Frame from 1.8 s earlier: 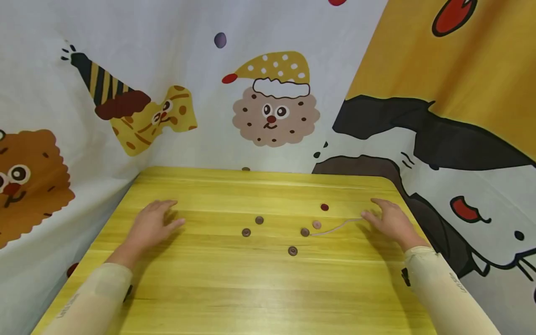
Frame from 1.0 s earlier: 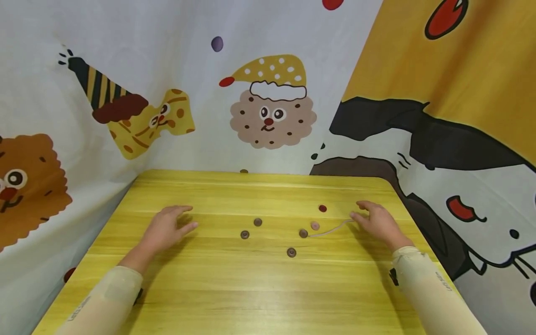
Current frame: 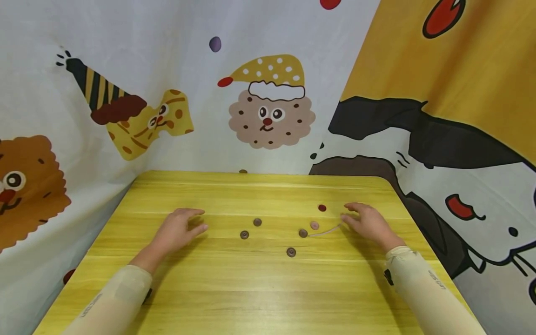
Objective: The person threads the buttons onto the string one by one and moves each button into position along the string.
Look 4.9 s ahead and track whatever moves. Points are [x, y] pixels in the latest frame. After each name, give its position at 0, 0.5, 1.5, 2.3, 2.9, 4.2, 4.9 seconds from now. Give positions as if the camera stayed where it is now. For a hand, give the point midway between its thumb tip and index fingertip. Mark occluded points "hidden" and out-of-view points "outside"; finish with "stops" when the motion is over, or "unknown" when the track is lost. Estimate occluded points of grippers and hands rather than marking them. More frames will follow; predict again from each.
thin white string: [334, 229] [334, 229] [353, 221] [354, 221] [355, 223] stops
left hand: [205, 220] [216, 223] [226, 224] [233, 225] [249, 229] [295, 255] [296, 257]
right hand: [346, 212] [329, 225] [316, 236] [317, 231] stops

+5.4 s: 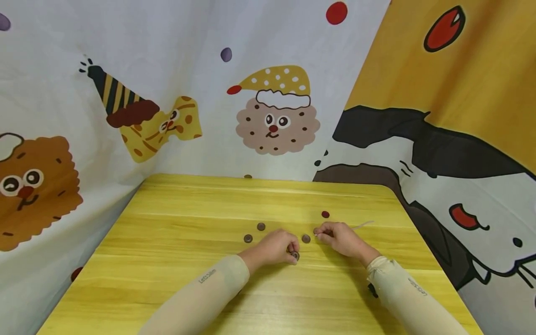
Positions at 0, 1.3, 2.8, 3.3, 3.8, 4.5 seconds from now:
thin white string: [358, 226] [349, 227] [281, 211] stops
brown round button: [296, 256] [273, 213] [274, 206] [276, 208] stops
left hand: [298, 261] [273, 213] [273, 207] [275, 209] [277, 210] [279, 212]
right hand: [319, 237] [305, 226] [284, 212] stops

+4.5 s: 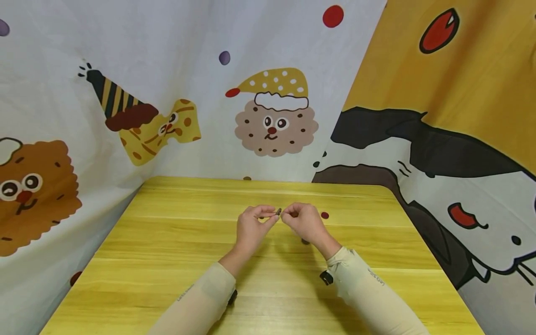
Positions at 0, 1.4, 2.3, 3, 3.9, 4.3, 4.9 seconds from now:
thin white string: [281, 215] hidden hidden hidden [289, 219] [297, 218] [311, 223]
brown round button: [278, 211] [280, 219] [278, 219] [278, 221] [306, 219] [324, 218] [345, 220]
right hand: [284, 217] [283, 218] [280, 217] [276, 223] [305, 221] [322, 220] [344, 222]

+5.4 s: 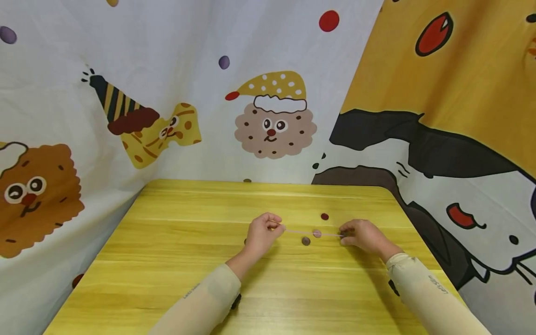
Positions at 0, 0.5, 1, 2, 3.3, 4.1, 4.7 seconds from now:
thin white string: [312, 233] [312, 234] [312, 237] [289, 228] [323, 237] stops
left hand: [285, 226] [286, 227] [287, 227] [288, 224] [304, 236] [310, 243] [307, 243]
right hand: [341, 239] [344, 241] [345, 239] [290, 231] [313, 222] stops

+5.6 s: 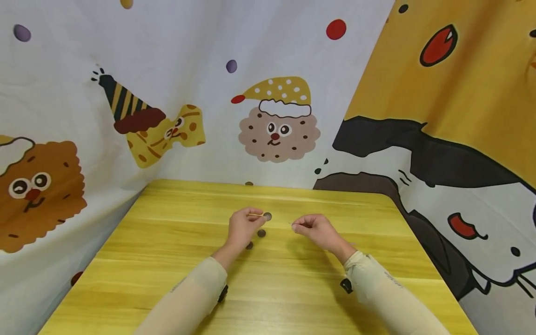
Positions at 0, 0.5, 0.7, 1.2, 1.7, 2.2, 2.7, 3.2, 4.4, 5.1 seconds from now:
brown round button: [268, 217] [279, 219] [281, 221] [282, 222] [285, 222] stops
left hand: [267, 217] [278, 219] [279, 220] [281, 221] [284, 221] stops

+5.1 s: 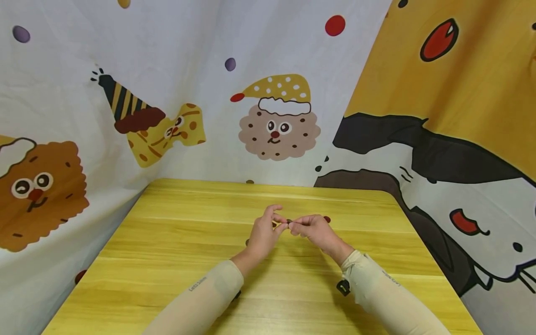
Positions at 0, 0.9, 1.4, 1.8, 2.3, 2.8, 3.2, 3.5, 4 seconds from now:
thin white string: hidden hidden hidden [289, 227] [293, 229] [303, 229] [307, 229] stops
brown round button: [289, 221] [290, 224] [291, 227] [293, 228] [303, 229] [319, 230] [330, 231] [333, 234] [336, 237]
right hand: [291, 227] [290, 232] [288, 230] [292, 230] [302, 233] [319, 233] [330, 233] [333, 235] [336, 239]

